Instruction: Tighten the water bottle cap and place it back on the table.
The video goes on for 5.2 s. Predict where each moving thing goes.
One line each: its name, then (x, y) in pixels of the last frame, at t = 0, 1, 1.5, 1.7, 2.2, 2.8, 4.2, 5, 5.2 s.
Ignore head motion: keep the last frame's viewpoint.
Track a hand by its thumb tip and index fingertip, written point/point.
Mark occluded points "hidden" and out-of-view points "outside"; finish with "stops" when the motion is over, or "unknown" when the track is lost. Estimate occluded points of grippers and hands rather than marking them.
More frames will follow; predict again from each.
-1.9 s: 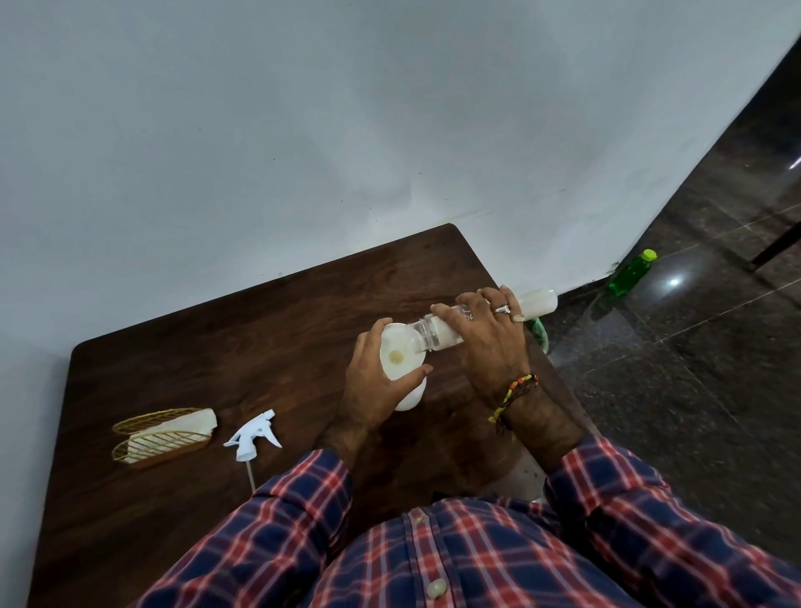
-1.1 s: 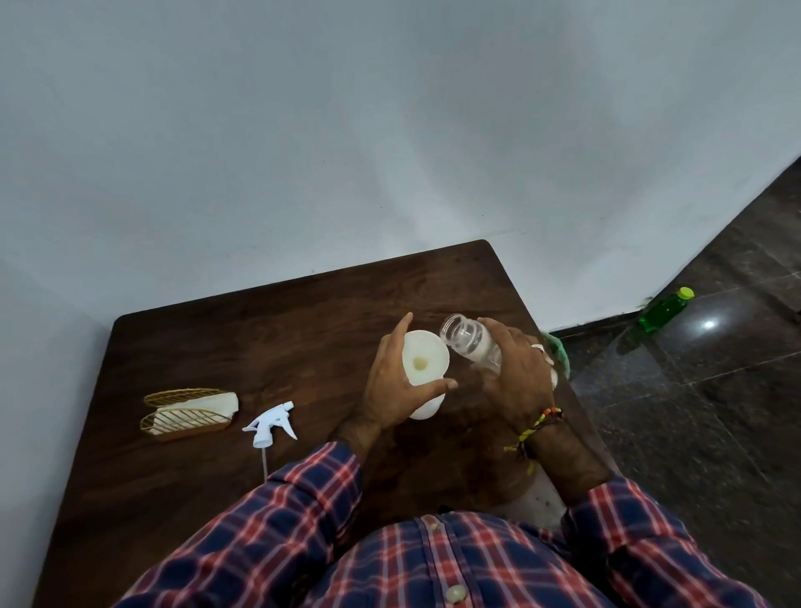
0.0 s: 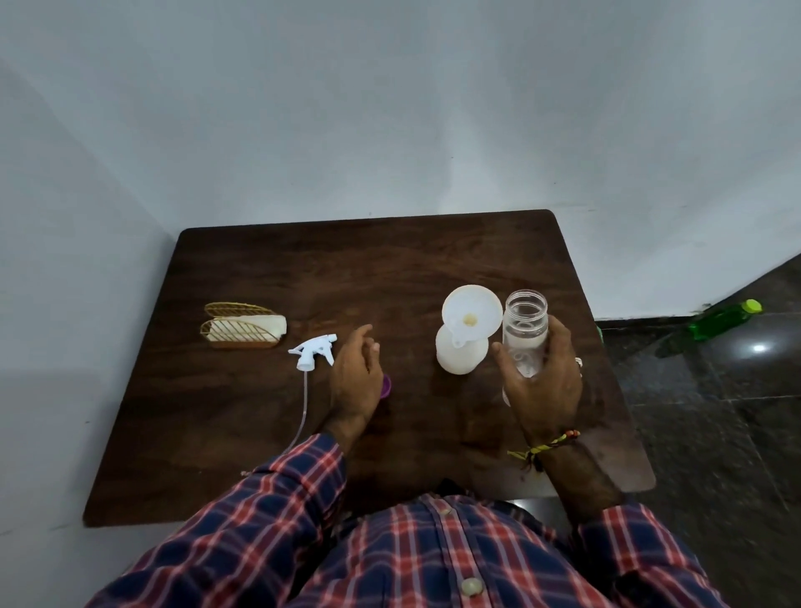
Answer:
clear plastic water bottle: (524, 350) (415, 382) (381, 359) (378, 356) (381, 355) (380, 317) (351, 359) (371, 352) (362, 378)
purple bottle cap: (384, 386) (362, 324) (337, 315) (334, 314) (312, 291) (302, 280) (279, 311) (278, 320) (290, 308)
left hand: (372, 341)/(367, 324) (363, 317)/(369, 311) (362, 321)/(331, 308) (362, 316)/(330, 299) (325, 305)/(316, 280) (328, 266)/(309, 288) (291, 311)/(295, 293) (306, 295)/(294, 316) (303, 308)/(304, 286)
right hand: (494, 345)/(538, 318) (389, 383)/(418, 343) (355, 370)/(376, 322) (351, 370)/(368, 318) (345, 350)/(348, 310) (363, 322)/(370, 285) (311, 369)/(329, 318) (341, 357)/(347, 317) (327, 363)/(330, 326)

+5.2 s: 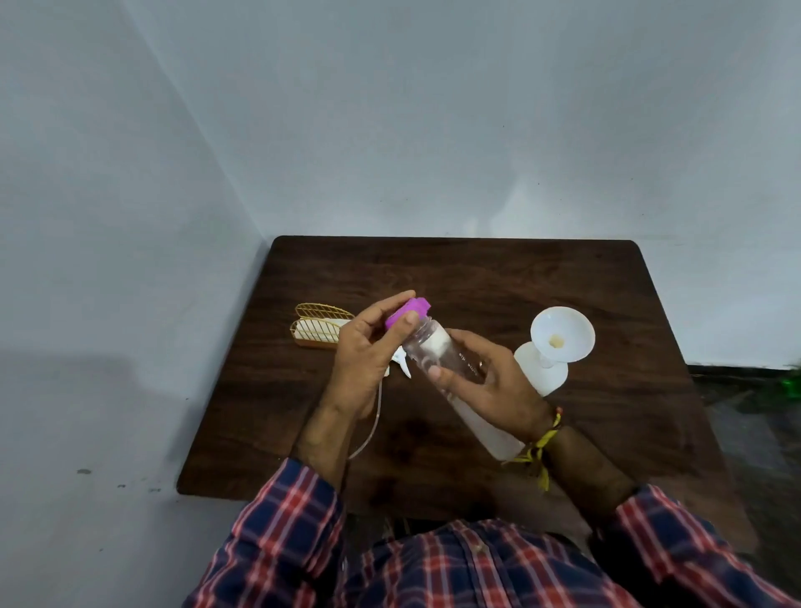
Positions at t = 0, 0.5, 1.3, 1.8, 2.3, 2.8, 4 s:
clear plastic water bottle: (462, 386) (459, 380) (462, 356) (465, 354) (464, 358) (447, 347) (339, 244)
purple bottle cap: (409, 312) (411, 300) (422, 276) (421, 280) (419, 286) (428, 293) (332, 209)
left hand: (414, 314)/(412, 295) (379, 300)/(394, 290) (398, 292)/(393, 277) (418, 282)/(411, 280) (433, 285)/(416, 275) (367, 330)/(342, 325) (323, 405)/(301, 371)
right hand: (431, 368)/(432, 334) (441, 343)/(426, 340) (443, 321)/(433, 306) (441, 321)/(437, 300) (438, 327)/(437, 302) (426, 338)/(441, 313) (326, 243)/(347, 224)

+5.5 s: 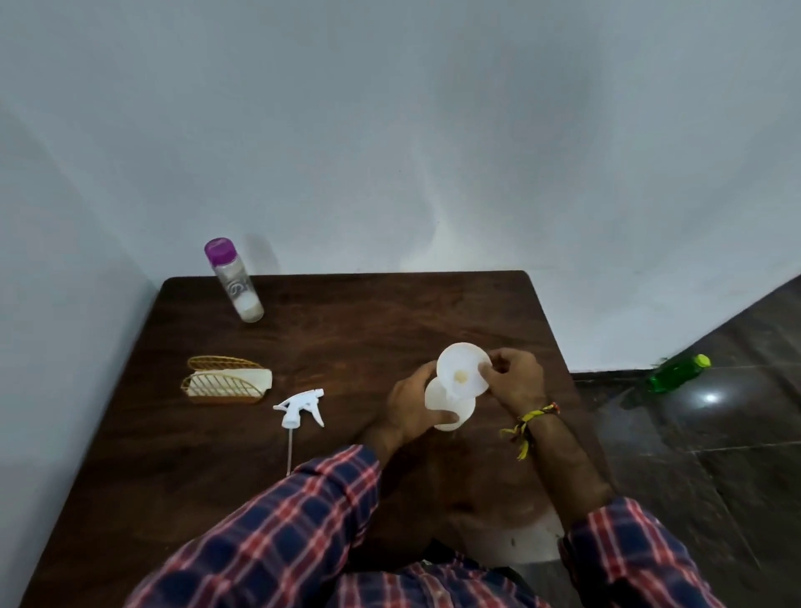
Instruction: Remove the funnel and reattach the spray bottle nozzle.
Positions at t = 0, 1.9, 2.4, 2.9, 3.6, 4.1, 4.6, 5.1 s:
white funnel: (463, 370) (336, 311) (332, 306) stops
white trigger spray nozzle with tube: (300, 405) (300, 405) (300, 405) (300, 405) (300, 405) (315, 412) (338, 365) (553, 290)
left hand: (460, 418)/(439, 370) (259, 424)/(225, 427) (265, 430)/(247, 448) (252, 416)/(223, 422) (253, 438)/(228, 428) (258, 432)/(259, 440) (268, 409)/(264, 404) (431, 362)/(429, 339)
right hand: (481, 365)/(487, 359) (347, 307)/(348, 291) unknown

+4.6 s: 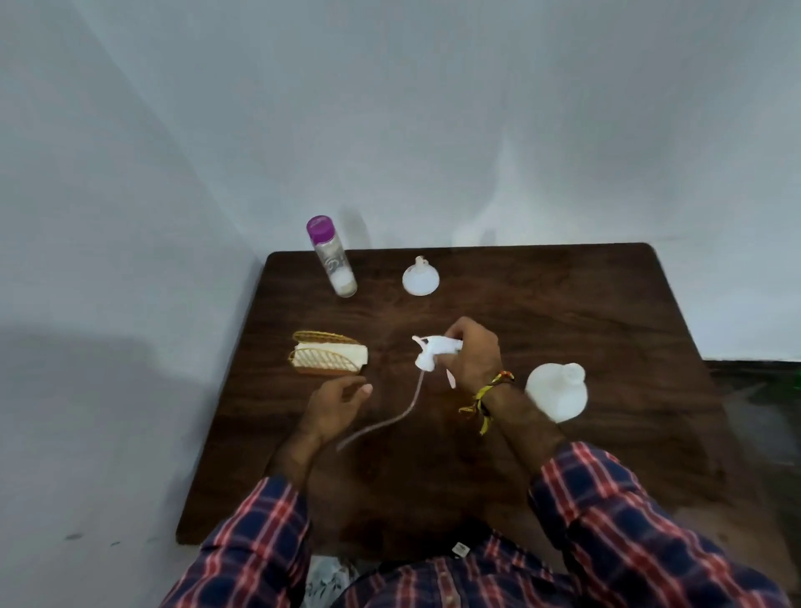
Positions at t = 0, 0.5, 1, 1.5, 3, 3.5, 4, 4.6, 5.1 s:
white trigger spray nozzle with tube: (437, 349) (742, 284) outside outside (653, 343) (597, 367) (594, 368) (580, 374) (572, 383)
white spray bottle body: (557, 391) (557, 391) (557, 391) (557, 391) (560, 400) (561, 403) (559, 403) (551, 413) (547, 417)
left hand: (369, 388)/(364, 381) (546, 356)/(543, 329) (575, 352)/(569, 331) (584, 375)/(581, 362) (579, 400)/(579, 353) (589, 393)/(579, 364) (583, 378)/(582, 370) (568, 389)/(583, 375) (553, 397)/(560, 385)
right hand: (436, 357)/(448, 342) (717, 294)/(757, 283) outside outside (649, 354)/(650, 332) (592, 370)/(593, 361) (614, 364)/(593, 358) (563, 378)/(573, 372) (568, 393)/(575, 384)

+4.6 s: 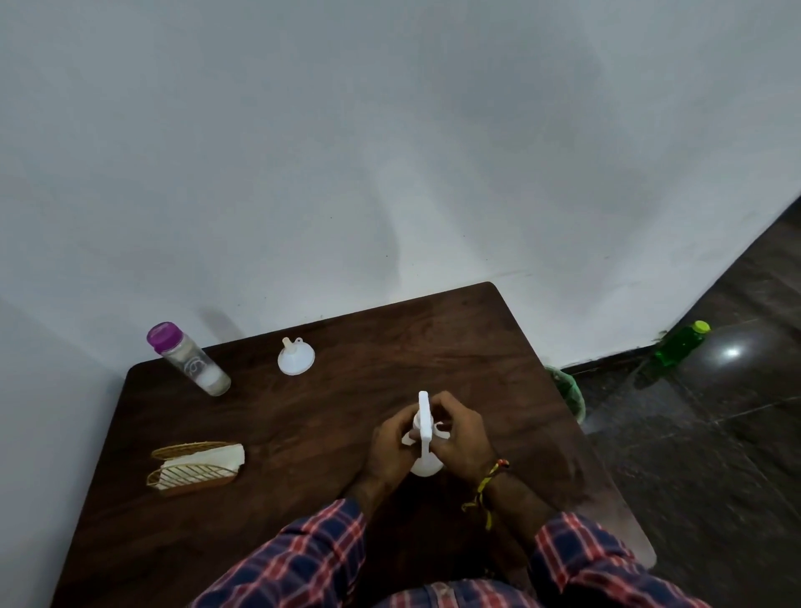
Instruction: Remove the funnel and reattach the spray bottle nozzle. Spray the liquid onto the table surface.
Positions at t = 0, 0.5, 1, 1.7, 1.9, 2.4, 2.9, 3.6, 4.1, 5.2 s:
white trigger spray nozzle with tube: (424, 419) (420, 429) (421, 432) (423, 426) (427, 430) (431, 423) (425, 413) (373, 417) (378, 447) (438, 450)
white spray bottle body: (427, 460) (428, 465) (431, 469) (428, 464) (432, 465) (431, 457) (430, 462) (390, 505) (443, 541) (508, 561)
left hand: (427, 434)/(434, 417) (418, 445)/(422, 431) (435, 463)/(419, 434) (436, 460)/(426, 440) (446, 468)/(426, 436) (443, 459)/(431, 438) (449, 469)/(425, 427) (349, 491)/(341, 472) (314, 505)/(311, 492) (355, 485)/(350, 475)
right hand: (415, 425)/(422, 418) (421, 439)/(428, 428) (415, 444)/(418, 421) (417, 437)/(431, 422) (420, 445)/(423, 423) (420, 433)/(430, 430) (402, 420)/(401, 407) (351, 419)/(346, 424) (345, 462)/(368, 451) (418, 464)/(418, 446)

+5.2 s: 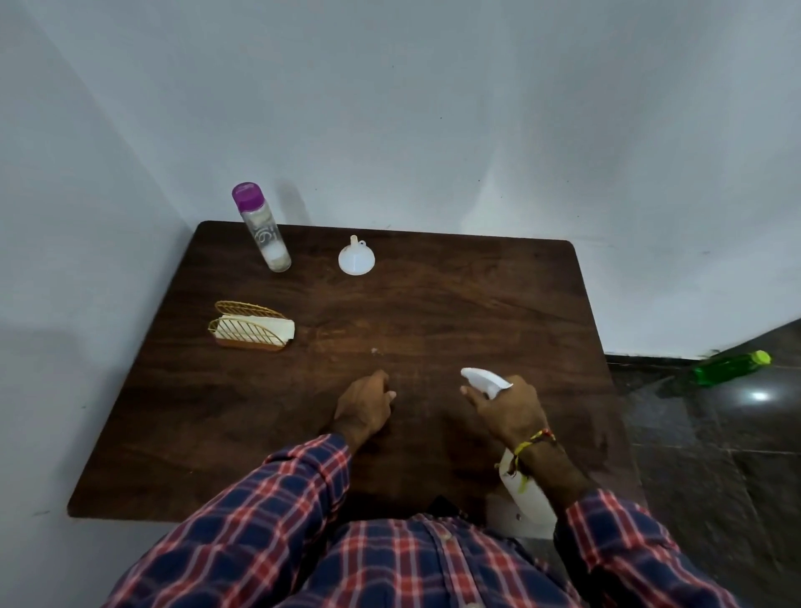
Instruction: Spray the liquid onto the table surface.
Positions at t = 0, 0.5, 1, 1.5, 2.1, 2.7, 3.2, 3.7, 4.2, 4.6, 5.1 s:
white trigger spray nozzle with tube: (486, 381) (493, 351) (484, 365) (486, 310) (478, 331) (445, 359) (448, 396) (538, 375) (479, 306) (479, 277) (495, 217)
white spray bottle body: (527, 494) (524, 454) (539, 461) (514, 411) (532, 418) (524, 430) (550, 447) (583, 469) (507, 400) (488, 354) (480, 263)
left hand: (393, 388)/(390, 379) (385, 384)/(381, 377) (397, 383)/(388, 370) (393, 378)/(385, 363) (399, 369)/(391, 352) (383, 369)/(380, 349) (371, 384)/(375, 367) (399, 387)/(398, 370) (411, 352)/(404, 335) (406, 329)/(400, 313) (408, 342)/(396, 300)
right hand: (463, 388)/(465, 372) (466, 362)/(477, 348) (460, 372)/(476, 355) (475, 322)/(497, 320) (460, 334)/(465, 322) (431, 376)/(432, 358) (439, 412)/(449, 397) (516, 378)/(547, 386) (455, 308)/(480, 315) (450, 271)/(466, 290) (474, 214)/(473, 217)

